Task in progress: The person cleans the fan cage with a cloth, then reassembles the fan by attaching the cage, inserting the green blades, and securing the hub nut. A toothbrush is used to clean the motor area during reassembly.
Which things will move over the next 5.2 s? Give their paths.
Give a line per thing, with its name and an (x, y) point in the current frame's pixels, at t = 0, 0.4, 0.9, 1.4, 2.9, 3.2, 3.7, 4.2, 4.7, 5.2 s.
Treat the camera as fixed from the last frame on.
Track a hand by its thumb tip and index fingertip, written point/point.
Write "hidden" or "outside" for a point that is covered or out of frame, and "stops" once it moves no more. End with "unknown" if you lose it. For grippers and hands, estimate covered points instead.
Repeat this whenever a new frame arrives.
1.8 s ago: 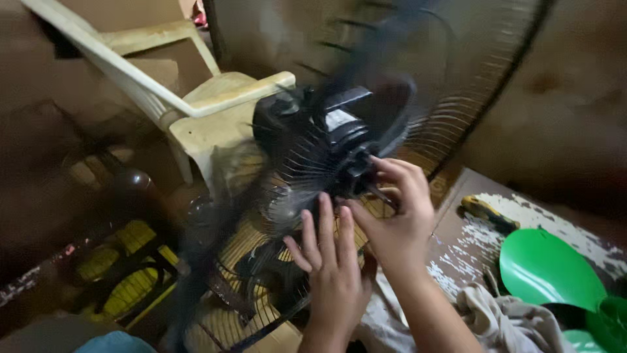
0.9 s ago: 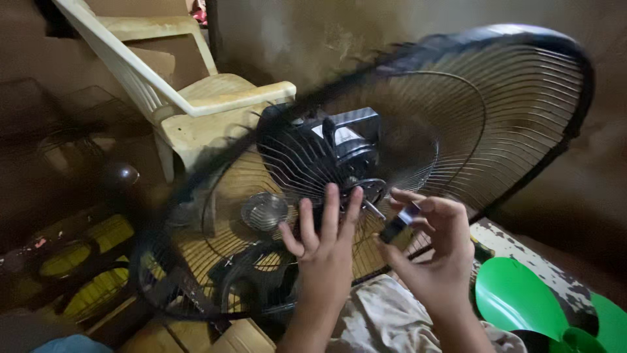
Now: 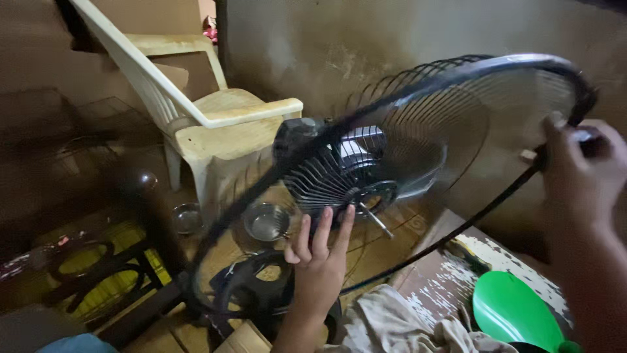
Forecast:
black wire fan cage: (382, 181) (355, 185) (354, 174) (346, 175) (336, 179) (334, 172) (340, 175) (345, 175) (376, 181) (368, 215)
black plastic lock nut: (573, 142) (523, 103) (513, 104) (526, 103) (428, 168) (415, 168) (468, 163) (481, 154) (481, 159) (456, 190)
left hand: (333, 238)/(349, 213) (321, 247)/(328, 224) (333, 235)/(341, 206) (340, 239)/(335, 204) (340, 230)/(350, 197) (338, 219)/(353, 186) (343, 217)/(349, 190) (355, 218)/(346, 184) (331, 237)/(344, 205) (186, 247)/(181, 217)
right hand: (543, 122)/(547, 135) (508, 78)/(510, 95) (499, 82)/(502, 94) (505, 80)/(511, 89) (428, 143)/(428, 109) (409, 152)/(408, 121) (489, 140)/(481, 111) (509, 127)/(488, 96) (501, 128)/(478, 101) (474, 155)/(459, 128)

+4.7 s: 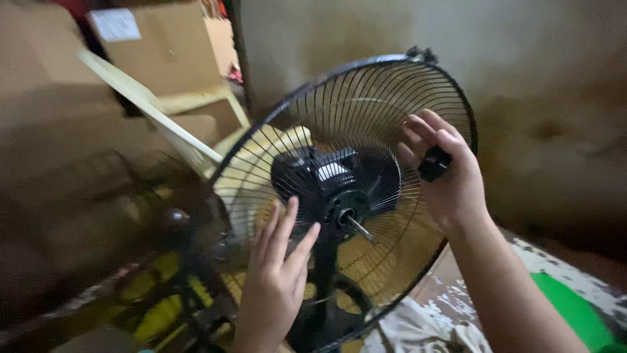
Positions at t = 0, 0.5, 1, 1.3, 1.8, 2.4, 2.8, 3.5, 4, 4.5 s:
black wire fan cage: (338, 201) (333, 233) (340, 235) (346, 235) (333, 225) (341, 224) (341, 226) (331, 220) (312, 214) (314, 217)
black plastic lock nut: (435, 164) (424, 195) (432, 197) (426, 192) (366, 262) (359, 248) (367, 253) (364, 255) (440, 263) (423, 234)
left hand: (306, 255)/(312, 226) (175, 281)/(170, 258) (156, 291)/(159, 286) (165, 305)/(175, 283) (167, 295)/(170, 276) (331, 284)/(339, 239) (325, 262)/(333, 212) (330, 260)/(339, 207) (327, 245)/(330, 204) (337, 245)/(354, 210)
right hand: (441, 135)/(425, 111) (429, 161)/(417, 137) (436, 163)/(418, 135) (428, 166)/(412, 136) (355, 267)/(378, 214) (336, 258)/(369, 208) (343, 261)/(383, 212) (344, 266)/(373, 212) (418, 248)/(435, 251) (416, 226)/(412, 232)

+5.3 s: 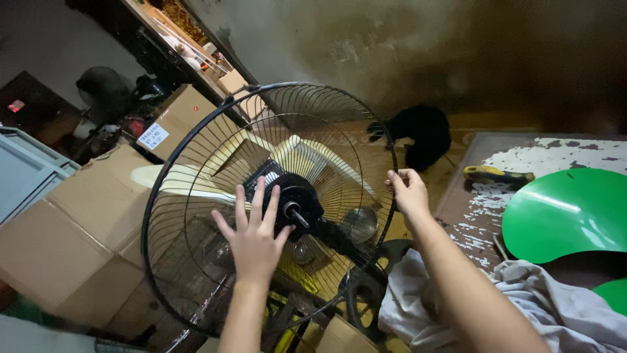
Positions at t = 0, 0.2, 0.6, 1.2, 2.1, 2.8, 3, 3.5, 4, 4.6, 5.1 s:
black wire fan cage: (274, 208) (275, 206) (280, 203) (279, 207) (271, 206) (273, 206) (273, 206) (273, 205) (272, 198) stops
black plastic lock nut: (403, 182) (402, 181) hidden hidden (413, 177) (304, 219) (299, 219) (304, 214) (292, 214) (301, 215) (299, 214)
left hand: (292, 229)/(277, 188) (293, 227)/(276, 187) (294, 226)/(277, 179) (293, 223)/(269, 177) (291, 227)/(276, 174) stops
right hand: (390, 172)/(392, 175) (386, 175)/(392, 176) (398, 178)/(396, 187) (398, 178)/(398, 185) (391, 171)/(408, 160) (307, 204)/(300, 203) (299, 238)/(294, 207) (290, 230)/(301, 184) (295, 230)/(285, 192) (294, 228)/(291, 197) (291, 226)/(294, 197)

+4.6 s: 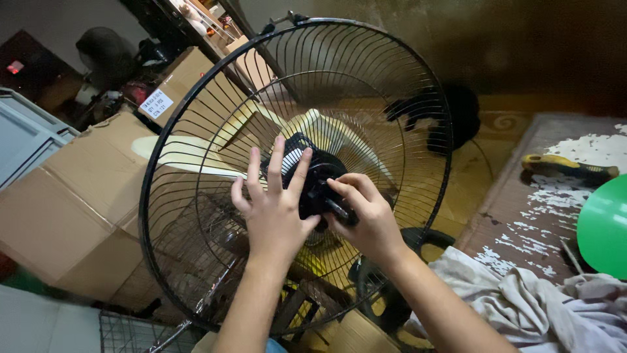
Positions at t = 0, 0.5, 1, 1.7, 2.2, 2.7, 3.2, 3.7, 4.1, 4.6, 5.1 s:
black plastic lock nut: (337, 203) (336, 201) (334, 198) (338, 196) (334, 197) (333, 198) (332, 197) (332, 198) (326, 196) stops
right hand: (328, 217)/(328, 181) (325, 215)/(331, 181) (322, 213)/(333, 177) (323, 215)/(341, 181) (338, 223)/(345, 192) (337, 222)/(349, 218) (345, 223)/(339, 177) (344, 221)/(339, 188) (344, 218)/(333, 175) (325, 210)/(342, 204) (330, 213)/(343, 194)

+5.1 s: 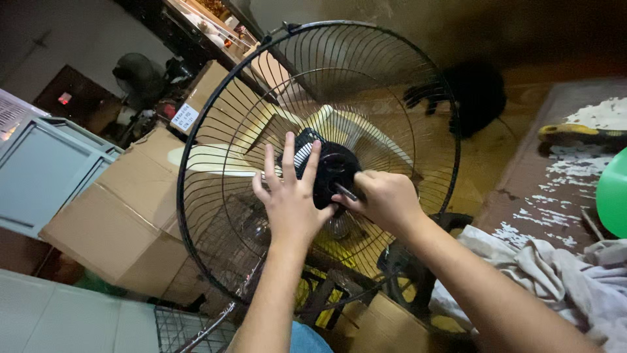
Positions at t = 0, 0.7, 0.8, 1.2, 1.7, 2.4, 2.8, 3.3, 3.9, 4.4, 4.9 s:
black wire fan cage: (320, 169) (318, 166) (319, 166) (318, 167) (317, 168) (315, 168) (313, 167) (316, 168) (315, 164) (310, 165) (300, 162)
black plastic lock nut: (338, 186) (338, 182) (339, 182) (335, 182) (342, 185) (339, 185) (335, 180) (336, 183) (337, 178) (326, 171) (312, 170)
black fan motor on stand: (322, 165) (322, 165) (322, 165) (322, 165) (322, 165) (322, 165) (322, 165) (322, 165) (311, 159) (302, 153) (290, 153)
left hand: (336, 210)/(317, 143) (332, 209)/(319, 144) (334, 208)/(319, 143) (332, 209)/(319, 144) (332, 210)/(320, 144) (330, 207)/(319, 143) (330, 210)/(319, 145) (328, 213)/(322, 145) (340, 221)/(312, 193) (340, 226)/(318, 191) (333, 228)/(311, 194)
right hand: (343, 202)/(355, 183) (341, 198)/(340, 168) (339, 197)/(347, 173) (338, 200)/(337, 171) (331, 199)/(340, 164) (323, 200)/(349, 174) (342, 200)/(326, 168) (327, 204)/(341, 175) (338, 196)/(347, 160) (334, 188)/(348, 152) (320, 193)/(346, 160)

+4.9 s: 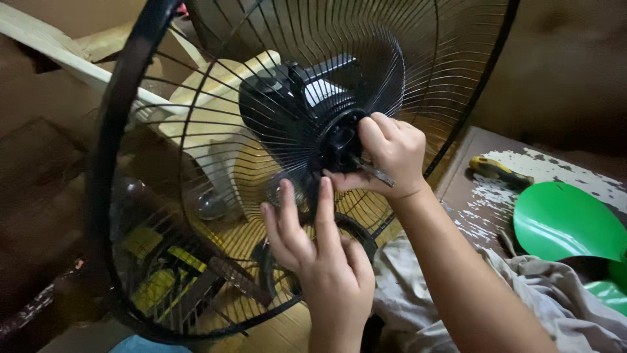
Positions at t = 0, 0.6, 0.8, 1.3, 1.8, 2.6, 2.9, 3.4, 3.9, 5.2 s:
black wire fan cage: (313, 127) (320, 139) (316, 142) (328, 139) (333, 133) (347, 159) stops
black plastic lock nut: (345, 147) (351, 159) (353, 161) (364, 155) (369, 153) (387, 186) (387, 186) (387, 186) (387, 186) hidden
green three-blade fan propeller: (602, 255) (602, 255) (602, 255) (602, 255) (602, 255) outside outside outside outside outside
black fan motor on stand: (304, 108) (307, 119) (303, 117) (313, 117) (330, 114) (342, 144) stops
left hand: (337, 240)/(321, 183) (346, 242)/(317, 192) (346, 245)/(318, 196) (336, 252)/(312, 209) (339, 256)/(310, 219) (497, 315)/(504, 269) (553, 308)/(558, 256) outside outside (405, 290)/(448, 223)
right hand: (318, 182)/(372, 146) (326, 183)/(372, 164) (330, 186)/(372, 141) (336, 158)/(374, 172) (338, 152)/(376, 177) outside outside outside outside (429, 306)/(469, 228)

